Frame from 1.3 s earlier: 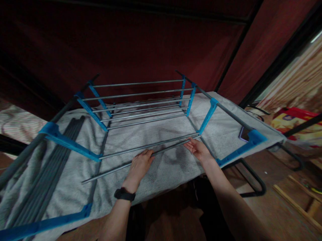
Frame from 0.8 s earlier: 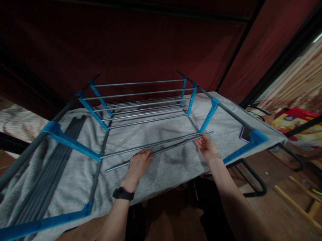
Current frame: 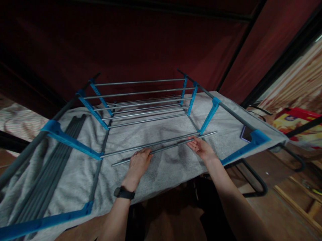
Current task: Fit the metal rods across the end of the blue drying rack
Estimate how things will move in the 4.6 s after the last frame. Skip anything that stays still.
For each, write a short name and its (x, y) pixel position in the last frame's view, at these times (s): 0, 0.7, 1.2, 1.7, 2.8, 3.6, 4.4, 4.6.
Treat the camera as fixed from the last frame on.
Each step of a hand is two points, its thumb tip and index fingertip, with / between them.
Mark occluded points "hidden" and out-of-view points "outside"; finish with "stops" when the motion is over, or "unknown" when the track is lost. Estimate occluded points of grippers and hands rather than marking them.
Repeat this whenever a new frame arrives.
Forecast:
grey metal rod: (165, 148) (173, 144) (174, 142) (173, 141) (163, 142) (161, 142) (158, 142) (155, 142)
left hand: (151, 155)/(151, 153) (139, 153)/(140, 152) (131, 150)/(131, 148) (128, 148)/(125, 147) (140, 147)/(138, 147) (136, 143)/(136, 145) (145, 145)/(143, 143) (145, 144)/(143, 143)
right hand: (193, 139)/(193, 137) (199, 138)/(200, 136) (199, 138)/(201, 136) (199, 138)/(200, 136) (192, 141)/(192, 138) (197, 139)/(199, 137) stops

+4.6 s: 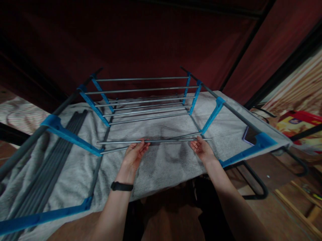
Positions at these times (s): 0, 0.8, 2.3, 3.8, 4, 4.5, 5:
grey metal rod: (156, 141) (151, 141) (154, 142) (156, 149) stops
left hand: (146, 142)/(144, 141) (144, 141)/(141, 141) (157, 149)/(159, 149) (149, 153)/(154, 152) (150, 153)/(154, 152) (153, 154)/(154, 153) (153, 153)/(154, 152)
right hand: (197, 138)/(198, 139) (203, 140)/(207, 138) (207, 139)/(211, 138) (207, 139)/(210, 137) stops

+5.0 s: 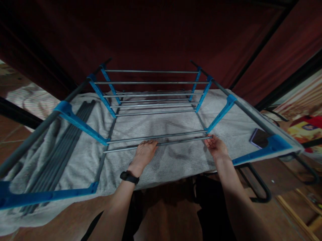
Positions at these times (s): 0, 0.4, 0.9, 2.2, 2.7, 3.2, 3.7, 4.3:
grey metal rod: (160, 144) (162, 142) (162, 140) (196, 140) (204, 178) (215, 211) outside (233, 223)
left hand: (156, 147)/(157, 146) (157, 146)/(158, 145) (153, 144)/(154, 143) (139, 146)/(144, 142) (131, 181)/(134, 176) (127, 214)/(124, 204) outside/(124, 239) (133, 226)/(131, 218)
right hand: (212, 137)/(213, 136) (204, 134)/(206, 132) (204, 130)/(205, 129) (300, 133)/(295, 133) (318, 178)/(310, 177) outside outside outside

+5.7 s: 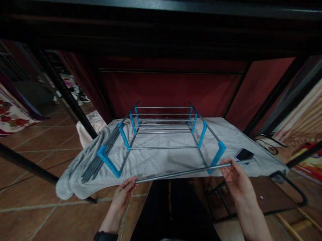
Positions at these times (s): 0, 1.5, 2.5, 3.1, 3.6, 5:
grey metal rod: (184, 173) (163, 168) (162, 156) (159, 155) (160, 154) (156, 156)
left hand: (136, 183)/(135, 179) (125, 186)/(125, 183) (137, 154)/(135, 154) (136, 151)/(135, 151) (143, 150)/(141, 151) (145, 156)/(143, 155)
right hand: (230, 160)/(230, 161) (191, 154)/(192, 156) (190, 157)/(190, 158) (190, 157)/(190, 158) stops

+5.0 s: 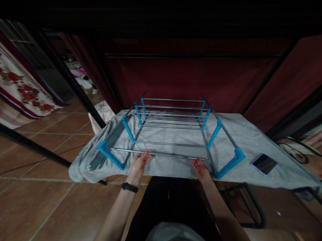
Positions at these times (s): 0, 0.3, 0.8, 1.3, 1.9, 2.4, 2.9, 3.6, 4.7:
grey metal rod: (160, 153) (160, 154) (160, 155) (155, 152) (155, 143) (167, 144) (162, 165) (174, 160) (176, 157)
left hand: (148, 152)/(146, 151) (149, 152)/(146, 152) (152, 148)/(150, 148) (157, 149)/(156, 150) (167, 157)/(166, 153) (160, 159)/(160, 157) (159, 169)/(162, 167) (159, 164)/(163, 163) (153, 161)/(157, 159)
right hand: (198, 159)/(199, 159) (200, 161)/(200, 161) (205, 176)/(206, 175) (194, 184)/(195, 182) (177, 186)/(175, 189) (182, 179)/(181, 179) (189, 161)/(188, 159) (199, 156)/(200, 157) (199, 155)/(202, 158)

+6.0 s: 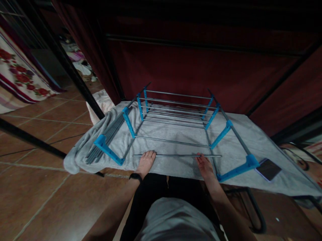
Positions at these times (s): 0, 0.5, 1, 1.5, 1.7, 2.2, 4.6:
grey metal rod: (176, 155) (175, 150) (175, 146) (171, 149) (172, 148) (172, 146) (166, 156)
left hand: (152, 158)/(156, 155) (144, 153)/(145, 150) (140, 154)/(140, 152) (137, 166)/(136, 163) (139, 166)/(136, 165) (136, 163)/(134, 163) unknown
right hand: (201, 155)/(203, 157) (201, 150)/(202, 151) (208, 142)/(207, 141) (203, 135)/(202, 135) (201, 134)/(201, 133) (202, 130)/(202, 131) (198, 145)/(200, 147)

